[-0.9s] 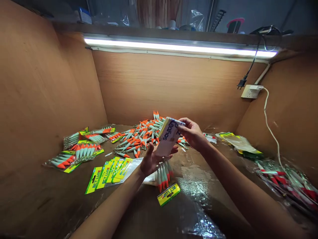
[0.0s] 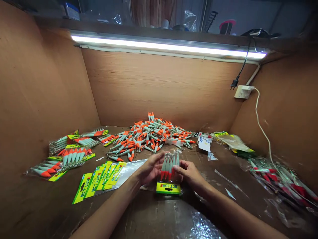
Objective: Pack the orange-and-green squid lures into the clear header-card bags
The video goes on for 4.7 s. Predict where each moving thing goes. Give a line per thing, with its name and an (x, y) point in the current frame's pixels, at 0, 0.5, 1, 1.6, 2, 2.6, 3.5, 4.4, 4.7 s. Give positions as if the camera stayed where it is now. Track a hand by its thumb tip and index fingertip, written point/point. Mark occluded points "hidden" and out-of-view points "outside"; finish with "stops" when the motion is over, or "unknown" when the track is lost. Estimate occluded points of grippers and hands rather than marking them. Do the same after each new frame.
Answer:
clear header-card bag filled with lures: (169, 173) (169, 175) (170, 175) (171, 181) (177, 176) (176, 177) stops
left hand: (164, 154)/(172, 153) (177, 171)/(174, 169) (180, 174)/(176, 171) (177, 180)/(174, 168) (175, 185)/(178, 169) (171, 190)/(179, 174) (176, 192)/(179, 175) (177, 197)/(178, 174) (179, 202)/(177, 173)
right hand: (174, 167)/(172, 169) (177, 169)/(179, 178) (186, 161)/(184, 157) (191, 170)/(189, 171) (195, 174)/(191, 172) (190, 176)/(189, 178) (189, 181)/(188, 181) (189, 181)/(184, 178) (189, 183)/(185, 182)

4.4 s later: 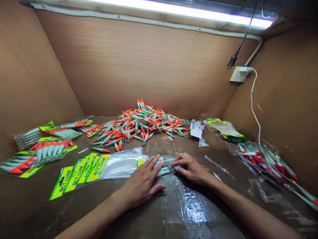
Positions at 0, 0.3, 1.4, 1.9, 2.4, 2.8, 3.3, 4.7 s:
clear header-card bag filled with lures: (160, 167) (161, 166) (172, 175) (165, 173) (157, 172) (158, 180) (166, 169) (170, 184)
left hand: (163, 186)/(165, 164) (165, 191)/(165, 163) (179, 160)/(177, 155) (167, 149)/(169, 154) (160, 144)/(163, 141) (163, 149)/(166, 155) (160, 143)/(163, 140) (169, 178)/(171, 150)
right hand: (176, 169)/(172, 166) (176, 172)/(172, 171) (183, 154)/(177, 153) (171, 150)/(171, 154) (163, 143)/(158, 138) (163, 143)/(162, 146) unknown

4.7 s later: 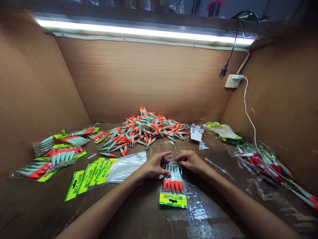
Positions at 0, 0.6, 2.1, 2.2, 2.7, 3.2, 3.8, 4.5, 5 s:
white cardboard sleeve with blue lettering: (196, 134) (196, 134) (196, 134) (196, 134) (194, 129) (161, 161) (162, 167) (163, 174) (165, 176)
clear header-card bag filled with lures: (173, 184) (172, 185) (117, 126) (82, 131) stops
orange-and-green squid lure: hidden hidden hidden hidden hidden hidden (171, 129) (173, 176) (172, 182)
left hand: (171, 178)/(172, 152) (166, 166)/(170, 157) (119, 129)/(124, 130) (122, 133)/(127, 135) (144, 157)/(148, 146) (152, 177)/(156, 153) (153, 182)/(159, 156) (155, 188)/(162, 159) (154, 190)/(163, 161)
right hand: (178, 162)/(174, 162) (188, 170)/(180, 170) (183, 155)/(182, 145) (180, 156)/(178, 149) (198, 130)/(197, 131) (170, 133)/(170, 135) (170, 134)/(170, 133) (175, 176)/(175, 176) (175, 153)/(170, 152)

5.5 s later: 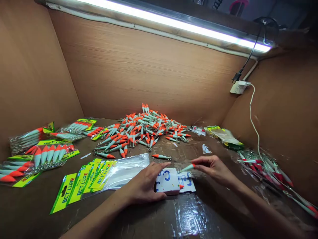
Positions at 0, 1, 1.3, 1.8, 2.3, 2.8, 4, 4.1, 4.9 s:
orange-and-green squid lure: (188, 167) (181, 184) stops
orange-and-green squid lure: (161, 157) (161, 152) (191, 164) (181, 178) stops
orange-and-green squid lure: hidden hidden hidden hidden (167, 133) (198, 128) (181, 175) stops
orange-and-green squid lure: hidden hidden hidden hidden hidden (173, 147) (173, 147) (173, 147) (189, 165)
left hand: (163, 197)/(172, 164) (164, 199)/(169, 174) (164, 199)/(170, 173) (164, 200)/(171, 171) (164, 202)/(172, 168) (163, 198)/(172, 167) (164, 198)/(172, 165) (164, 198)/(173, 165) (166, 194)/(171, 162)
right hand: (196, 165)/(192, 163) (162, 153)/(155, 148) (195, 163)/(191, 160) (181, 183)/(178, 181) (166, 138)/(166, 135) (201, 123)/(199, 123) (180, 175)/(178, 175) (180, 160)/(178, 161) (195, 165)/(191, 161)

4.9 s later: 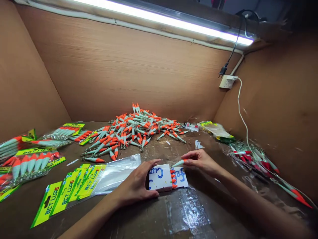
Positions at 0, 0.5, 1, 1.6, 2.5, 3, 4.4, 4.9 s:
white cardboard sleeve with blue lettering: (165, 178) (166, 178) (166, 179) (170, 175) (184, 160) (176, 174) (178, 179) (189, 177)
empty clear header-card bag: hidden hidden hidden (117, 182) (127, 182) (127, 192) (138, 177) (139, 177)
orange-and-green squid lure: (174, 187) (174, 187) (174, 187) (175, 177) (177, 164) (172, 185) (165, 188) (184, 188)
orange-and-green squid lure: (174, 181) (174, 181) (174, 181) (176, 172) (179, 160) (172, 180) (166, 184) (184, 183)
orange-and-green squid lure: (173, 176) (173, 176) (173, 176) (176, 168) (180, 157) (171, 176) (167, 179) (183, 179)
orange-and-green squid lure: (172, 171) (172, 171) (172, 171) (176, 164) (181, 155) (170, 171) (167, 174) (181, 173)
orange-and-green squid lure: (179, 163) (172, 167) (172, 168) (176, 161) (182, 152) (169, 165) (168, 170) (181, 168)
left hand: (157, 195)/(161, 161) (158, 195)/(161, 163) (159, 197)/(163, 173) (122, 177)/(123, 167) (136, 158)/(141, 158) (148, 174)/(150, 170) (161, 181)/(160, 185) (158, 175)/(159, 181)
right hand: (185, 162)/(182, 159) (172, 167)/(170, 167) (173, 168)/(170, 168) (179, 194)/(156, 185) (190, 170)/(186, 150) (192, 181)/(177, 165) (186, 191)/(174, 169) (203, 185)/(188, 166)

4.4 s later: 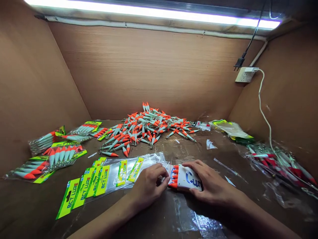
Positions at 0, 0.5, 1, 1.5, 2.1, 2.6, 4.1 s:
white cardboard sleeve with blue lettering: (186, 178) (198, 176) (191, 178) (194, 179) (188, 178) (182, 179) (181, 175)
orange-and-green squid lure: (173, 185) (193, 187) (184, 188) (188, 190) (176, 186) hidden hidden
orange-and-green squid lure: (174, 181) (192, 182) (184, 183) (187, 185) (178, 181) hidden hidden
orange-and-green squid lure: (175, 177) (191, 177) (183, 178) (187, 180) (178, 177) hidden hidden
orange-and-green squid lure: (175, 171) (190, 172) (183, 172) (186, 174) (179, 172) hidden hidden
orange-and-green squid lure: (176, 167) (189, 167) (182, 168) (185, 169) (179, 168) hidden hidden
left hand: (168, 178)/(168, 182) (166, 172)/(167, 178) (169, 176)/(167, 179) (164, 171)/(166, 171) (168, 180)/(175, 178) (170, 182)/(171, 185) (162, 185)/(164, 165)
right hand: (195, 191)/(183, 167) (213, 186)/(197, 165) (209, 189)/(192, 168) (212, 190)/(194, 168) (198, 190)/(186, 165) (190, 194)/(181, 164) (189, 185)/(183, 164)

